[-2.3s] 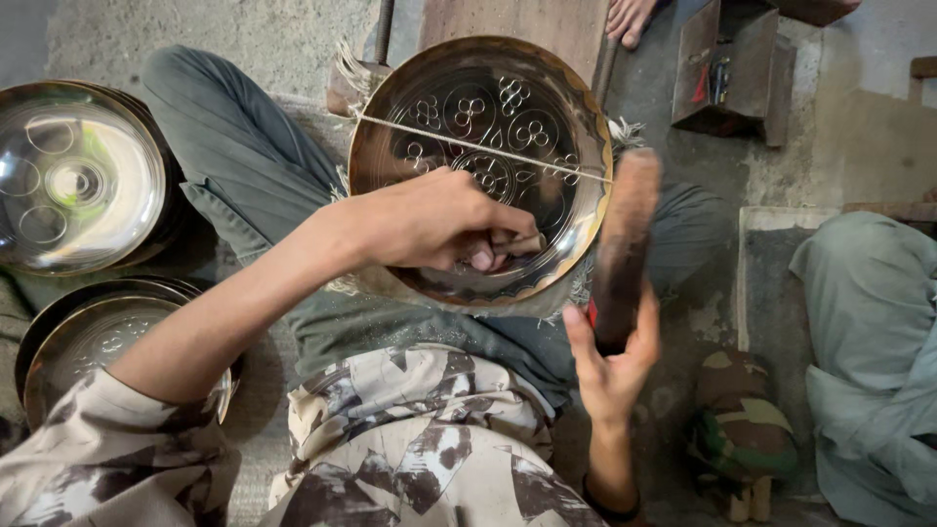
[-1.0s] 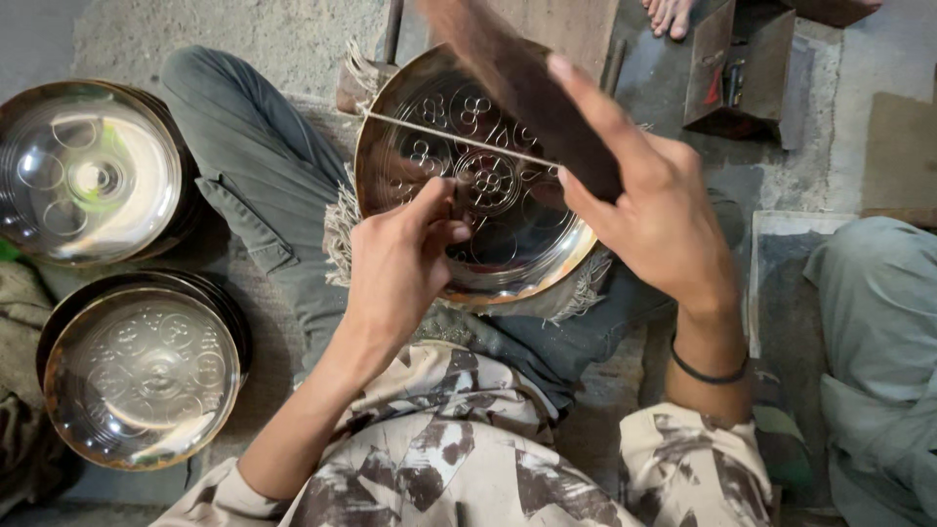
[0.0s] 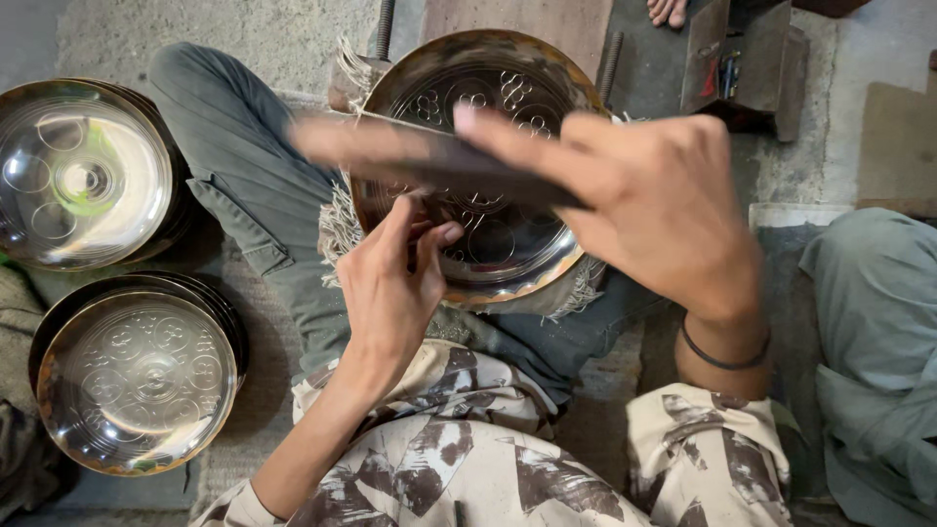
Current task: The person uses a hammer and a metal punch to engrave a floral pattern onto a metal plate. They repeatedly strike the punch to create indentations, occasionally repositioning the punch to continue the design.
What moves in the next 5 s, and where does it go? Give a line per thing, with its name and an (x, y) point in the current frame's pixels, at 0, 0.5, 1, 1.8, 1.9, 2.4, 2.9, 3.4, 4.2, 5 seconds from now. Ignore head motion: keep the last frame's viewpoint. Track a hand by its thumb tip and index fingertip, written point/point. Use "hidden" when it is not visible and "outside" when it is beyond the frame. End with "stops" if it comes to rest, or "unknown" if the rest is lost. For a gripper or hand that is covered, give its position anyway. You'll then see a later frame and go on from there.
wooden mallet stick: (439, 158) (514, 124) (663, 207) (579, 186) (665, 156) (505, 162) (511, 105) (471, 155) (519, 159) (642, 238)
metal punch: (419, 212) (465, 198) (520, 211) (518, 220) (517, 216) (455, 195) (437, 185) (438, 194) (459, 200) (522, 235)
left hand: (438, 225)/(426, 199) (449, 232)/(462, 205) (463, 239)/(526, 208) (467, 239)/(520, 209) (465, 241)/(515, 208) (443, 227)/(462, 189) (443, 212)/(440, 183) (449, 214)/(438, 207) (450, 225)/(464, 200) (473, 245)/(521, 229)
right hand: (522, 176)/(460, 115) (549, 202)/(529, 111) (603, 273)/(687, 226) (586, 253)/(621, 191) (592, 242)/(634, 180) (574, 215)/(548, 143) (543, 183)/(571, 69) (535, 181)/(490, 97) (559, 195)/(578, 118) (590, 290)/(648, 245)

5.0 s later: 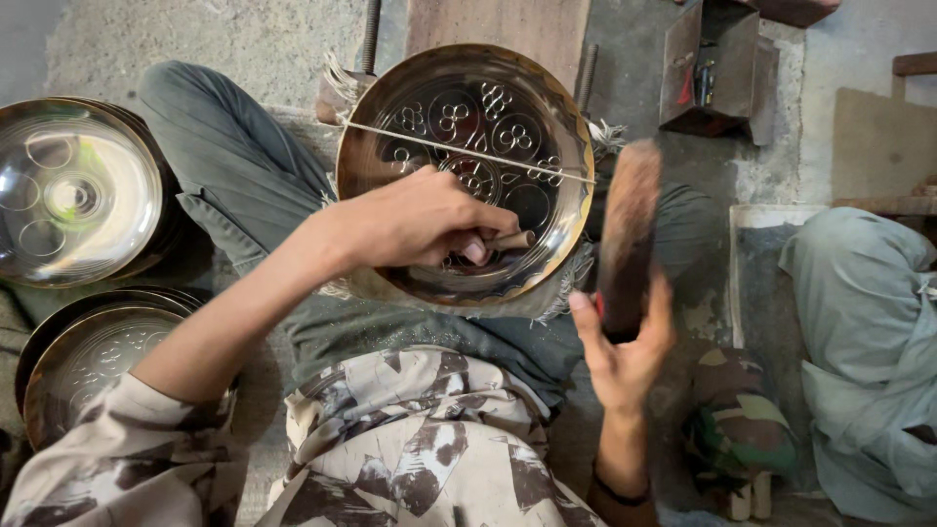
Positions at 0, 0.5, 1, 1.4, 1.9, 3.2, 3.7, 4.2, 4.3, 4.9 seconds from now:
wooden mallet stick: (628, 242) (573, 245) (641, 174) (629, 130) (659, 90) (671, 268) (565, 229) (530, 118) (520, 119) (528, 138)
metal punch: (511, 242) (466, 179) (449, 146) (329, 27) (349, 86) (522, 244) (493, 218) (455, 199) (445, 200) (438, 201)
left hand: (463, 253)/(509, 236) (431, 192)/(468, 186) (423, 163)/(444, 144) (330, 62)/(345, 40) (321, 116)/(350, 74) (486, 250)/(518, 236) (475, 237)/(491, 214) (442, 230)/(450, 204) (439, 230)/(445, 206) (445, 223)/(437, 192)
right hand: (579, 294)/(634, 249) (551, 285)/(587, 257) (580, 223)/(620, 217) (574, 205)/(617, 185) (594, 173)/(624, 158) (609, 280)/(653, 249) (595, 266)/(600, 195) (573, 177)/(544, 100) (584, 171)/(541, 91) (545, 177)/(555, 85)

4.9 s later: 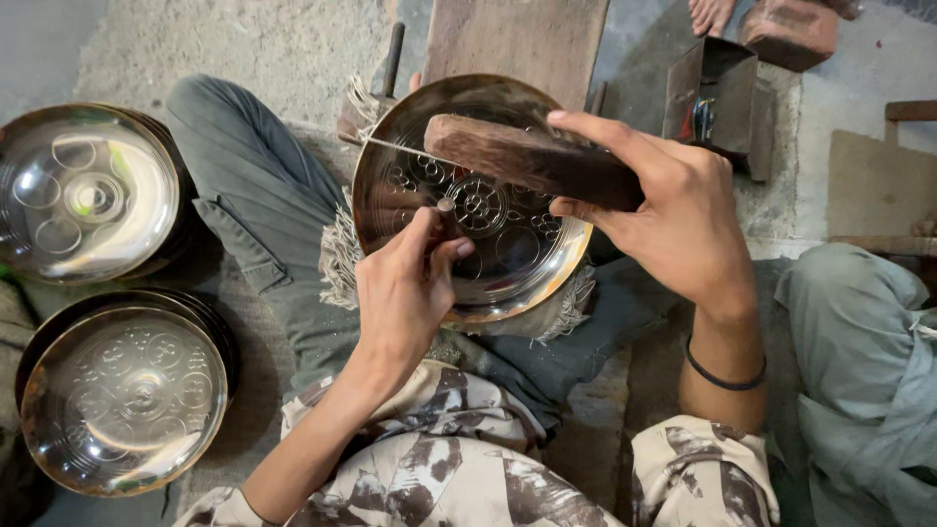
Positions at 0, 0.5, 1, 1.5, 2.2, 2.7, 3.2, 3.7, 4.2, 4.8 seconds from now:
wooden mallet stick: (534, 162) (492, 167) (626, 260) (674, 312) (651, 329) (559, 308) (594, 293) (549, 239) (506, 131) (506, 92)
metal punch: (444, 218) (448, 219) (515, 247) (521, 253) (518, 286) (516, 280) (508, 273) (491, 228) (455, 215) (452, 224)
left hand: (449, 240)/(443, 210) (453, 245)/(446, 231) (469, 259)/(509, 239) (474, 258)/(517, 256) (464, 277)/(532, 285) (475, 283)/(509, 284) (472, 276)/(509, 271) (442, 257)/(496, 222) (440, 245)/(455, 217) (432, 258)/(453, 211)
right hand: (549, 200)/(562, 114) (558, 203)/(530, 134) (603, 293)/(629, 238) (586, 340)/(647, 300) (564, 344)/(639, 321) (535, 340)/(593, 307) (549, 326)/(616, 292) (565, 276)/(588, 210) (534, 202)/(531, 104) (511, 155)/(548, 85)

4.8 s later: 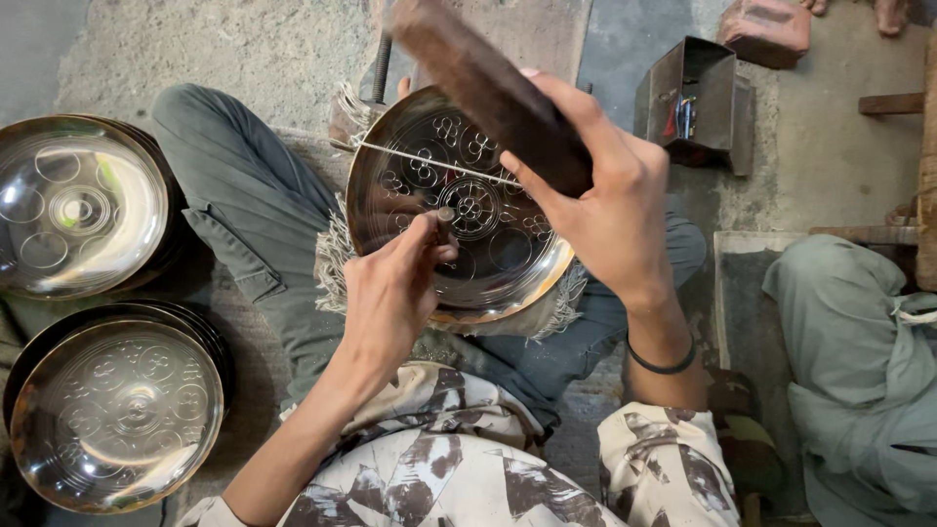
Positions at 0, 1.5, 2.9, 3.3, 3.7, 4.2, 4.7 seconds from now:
wooden mallet stick: (493, 95) (386, 213) (589, 155) (532, 175) (537, 223) (546, 237) (673, 263)
metal punch: (444, 227) (402, 262) (481, 219) (484, 220) (478, 226) (486, 229) (509, 248)
left hand: (424, 261)/(444, 214) (425, 259)/(412, 250) (444, 253)/(474, 221) (439, 256)/(481, 216) (444, 260)/(479, 223) (452, 262)/(484, 227) (449, 267)/(510, 235)
right hand: (500, 157)/(534, 88) (488, 205)/(402, 164) (554, 224)/(591, 162) (547, 229)/(570, 157) (549, 256)/(557, 178) (570, 274)/(567, 202) (588, 288)/(661, 235)

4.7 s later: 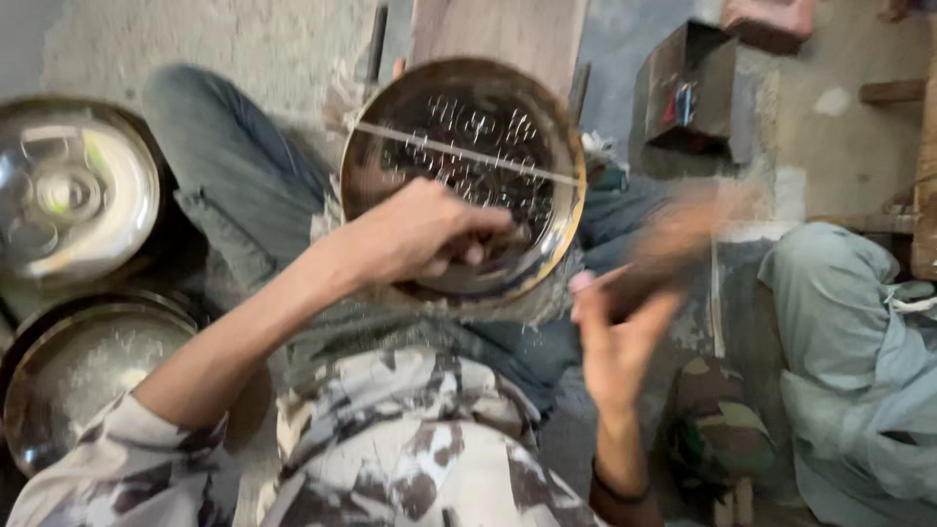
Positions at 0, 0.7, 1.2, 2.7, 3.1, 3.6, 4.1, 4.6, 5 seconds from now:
wooden mallet stick: (671, 252) (539, 292) (644, 235) (515, 188) (566, 213) (654, 286) (574, 288) (604, 287) (559, 292)
metal punch: (507, 237) (499, 274) (451, 207) (470, 213) (500, 221) (528, 258) (519, 273) stops
left hand: (447, 255)/(508, 224) (456, 275)/(508, 263) (449, 232)/(455, 189) (450, 233)/(479, 205) (451, 252)/(494, 218) (493, 264)/(544, 246) (472, 270)/(523, 271) (471, 262)/(532, 267) (466, 262)/(516, 267)
right hand: (585, 277)/(659, 224) (540, 312)/(574, 268) (589, 250)/(606, 244) (585, 223)/(563, 147) (585, 259)/(620, 183) (587, 304)/(662, 270) (556, 319)/(604, 280) (559, 312)/(622, 278) (543, 312)/(596, 284)

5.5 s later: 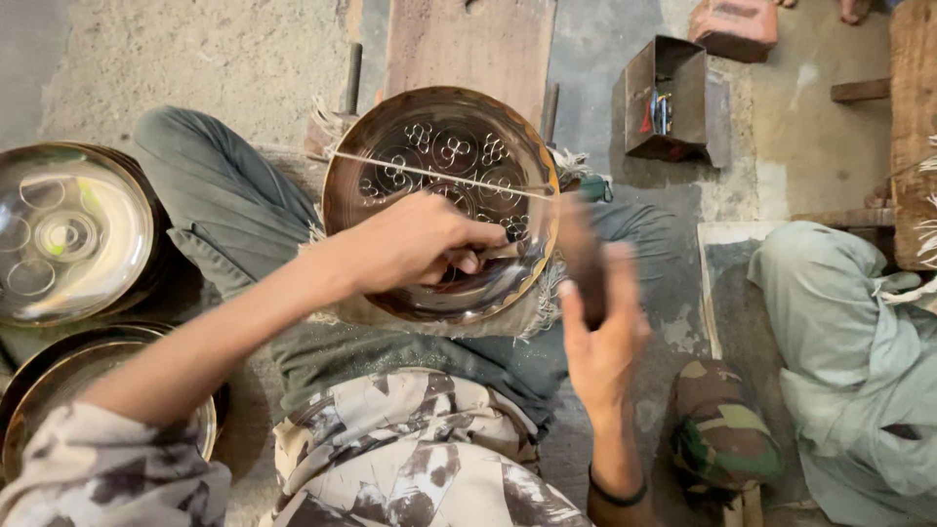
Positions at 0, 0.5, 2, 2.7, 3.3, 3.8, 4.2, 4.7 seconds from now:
wooden mallet stick: (580, 261) (549, 149) (420, 161) (469, 205) (586, 272) (588, 308) (625, 272) (580, 202)
metal punch: (499, 250) (463, 221) (414, 235) (445, 240) (495, 265) (494, 293) (451, 228) (449, 228)
left hand: (456, 266)/(499, 246) (446, 248)/(457, 227) (426, 250)/(415, 222) (429, 267)/(452, 233) (445, 284)/(495, 261) (450, 293)/(507, 284) (438, 262)/(457, 231) (409, 269)/(446, 233)
right hand: (560, 291)/(603, 247) (530, 209)/(541, 135) (514, 202)/(475, 139) (531, 228)/(506, 160) (556, 308)/(585, 256) (549, 325)/(587, 296) (560, 306)/(604, 290) (563, 243)/(602, 227)

